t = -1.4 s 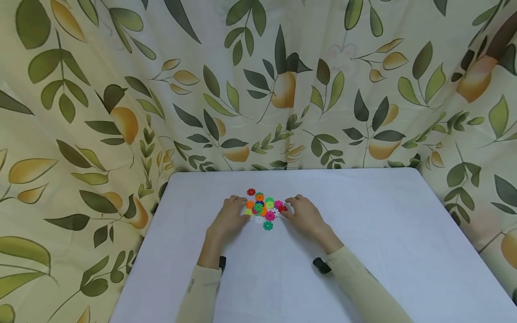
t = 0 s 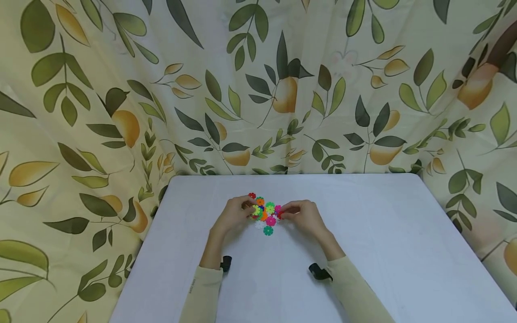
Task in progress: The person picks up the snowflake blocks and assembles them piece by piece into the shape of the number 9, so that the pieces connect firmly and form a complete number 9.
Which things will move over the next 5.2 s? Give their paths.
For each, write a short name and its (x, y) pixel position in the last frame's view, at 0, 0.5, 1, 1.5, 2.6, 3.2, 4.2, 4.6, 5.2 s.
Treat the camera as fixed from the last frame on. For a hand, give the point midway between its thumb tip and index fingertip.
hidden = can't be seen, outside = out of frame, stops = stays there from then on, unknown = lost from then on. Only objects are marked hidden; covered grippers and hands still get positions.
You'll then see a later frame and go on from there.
yellow snowflake block: (258, 211) (266, 208) (268, 208) (268, 210) (258, 208) (254, 205) (258, 210) hidden hidden
red snowflake block: (282, 212) (274, 206) (274, 204) (274, 206) (261, 199) (258, 198) hidden hidden hidden
pink snowflake block: (271, 221) (271, 221) (271, 221) (271, 221) (271, 221) (271, 220) (273, 201) stops
left hand: (265, 208) (273, 203) (276, 203) (277, 205) (266, 201) (267, 198) (273, 202) (275, 204) (276, 205)
right hand: (290, 213) (287, 206) (287, 205) (286, 206) (280, 217) (281, 219) (285, 200) stops

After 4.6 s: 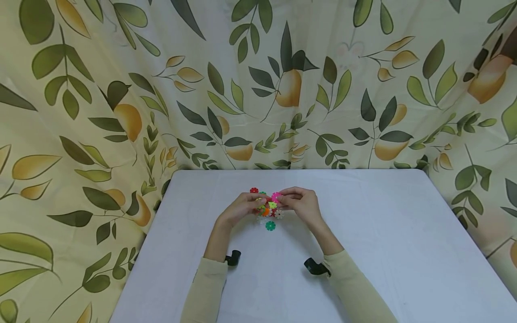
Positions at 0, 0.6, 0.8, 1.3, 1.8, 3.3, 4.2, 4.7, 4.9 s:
pink snowflake block: (275, 196) (275, 198) (275, 198) (268, 196) (261, 193) (265, 200) (266, 202) (261, 202) (259, 203)
white snowflake block: (277, 213) (277, 213) (277, 213) (277, 213) (278, 213) (277, 196) (272, 198) (263, 196) (263, 196)
right hand: (288, 195) (287, 197) (287, 197) (290, 201) (290, 213) (287, 196) (283, 197) (289, 200) (289, 202)

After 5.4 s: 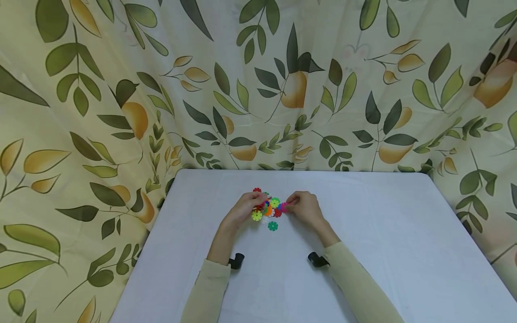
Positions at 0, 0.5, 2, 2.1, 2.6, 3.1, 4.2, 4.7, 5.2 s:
yellow snowflake block: (257, 215) (258, 215) (258, 216) (257, 216) (253, 218) (251, 221) (257, 225) stops
pink snowflake block: (284, 206) (280, 197) (276, 196) (274, 196) (270, 197) (265, 198) stops
blue snowflake block: hidden (280, 207) hidden hidden (280, 207) (281, 208) (274, 197) stops
right hand: (294, 205) (291, 196) (289, 193) (291, 192) (292, 204) (292, 207) (288, 197) (285, 199) (284, 201)

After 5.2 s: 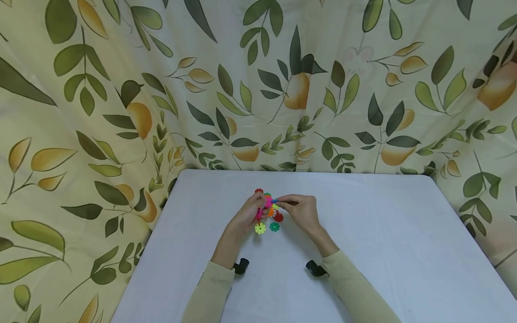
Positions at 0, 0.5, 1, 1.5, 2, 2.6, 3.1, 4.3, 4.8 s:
red snowflake block: (278, 217) (278, 217) (279, 217) (280, 214) (279, 199) (277, 199) (276, 203) (273, 196) (270, 195)
right hand: (285, 201) (288, 201) (287, 214) (289, 215) (290, 199) (289, 197) (287, 199) (282, 224) (284, 226)

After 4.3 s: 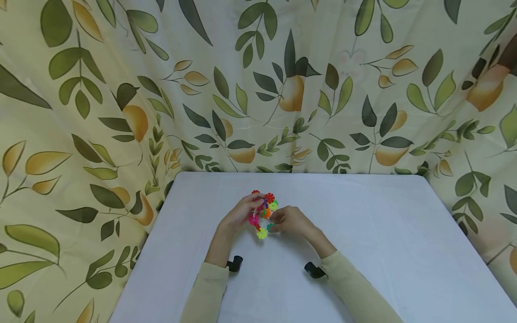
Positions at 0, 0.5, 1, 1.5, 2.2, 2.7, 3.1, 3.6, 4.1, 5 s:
yellow snowflake block: (262, 233) (262, 232) (264, 235) (266, 237) (268, 240) (266, 243) (264, 239) (264, 238) (266, 236) (272, 241)
red snowflake block: hidden (258, 228) (259, 230) (261, 232) (262, 236) (261, 237) (258, 235) (258, 234) (261, 233) (266, 239)
pink snowflake block: (254, 221) (253, 221) (253, 225) (255, 226) (257, 229) (255, 231) (252, 230) (251, 231) (253, 231) (259, 234)
pink snowflake block: hidden (257, 208) (255, 210) (256, 211) (258, 214) (257, 216) (252, 215) (249, 216) (250, 216) (253, 219)
red snowflake block: (269, 197) (266, 196) (264, 198) (265, 199) (268, 202) (265, 204) (258, 203) hidden hidden hidden
green snowflake block: (271, 227) (271, 228) (273, 203) (274, 199) (275, 201) (272, 202) (265, 206) (261, 207) hidden hidden
white snowflake block: hidden hidden hidden hidden hidden hidden hidden hidden (275, 213) (276, 200)
orange snowflake block: (267, 213) (267, 213) (267, 213) (267, 213) (267, 213) (267, 213) (267, 213) (267, 214) (264, 224) (264, 224)
right hand: (279, 225) (281, 226) (284, 204) (286, 200) (287, 203) (283, 205) (282, 212) (279, 215) (287, 212) (287, 198)

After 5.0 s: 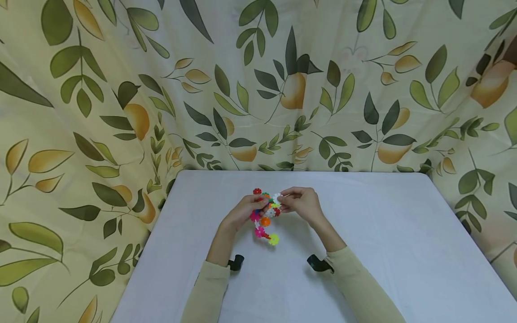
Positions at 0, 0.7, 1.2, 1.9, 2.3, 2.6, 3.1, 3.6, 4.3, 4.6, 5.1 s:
yellow snowflake block: (274, 240) (275, 243) (274, 245) (275, 244) (272, 237) (276, 240) (276, 240) (278, 240) (281, 242) (282, 241) (289, 238)
red snowflake block: (267, 237) (269, 239) (267, 241) (268, 241) (266, 236) (269, 239) (269, 240) (271, 239) (273, 242) (274, 241) (281, 239)
pink snowflake block: (260, 232) (261, 236) (259, 237) (260, 238) (258, 233) (261, 236) (260, 238) (262, 238) (265, 241) (266, 241) (273, 240)
white snowflake block: (257, 225) (258, 228) (256, 229) (257, 229) (255, 226) (256, 230) (255, 231) (256, 232) (259, 236) (260, 236) (266, 238)
pink snowflake block: (254, 217) (256, 220) (254, 221) (255, 221) (252, 219) (253, 223) (252, 223) (253, 225) (255, 229) (256, 228) (261, 231)
white snowflake block: (277, 198) (276, 202) (274, 204) (274, 204) (271, 198) (269, 200) stops
white snowflake block: (270, 213) (270, 213) (270, 213) (270, 213) (270, 213) (270, 213) (270, 211) (277, 201) stops
right hand: (288, 197) (286, 202) (285, 203) (285, 203) (288, 199) (280, 212) (283, 210) (287, 201) stops

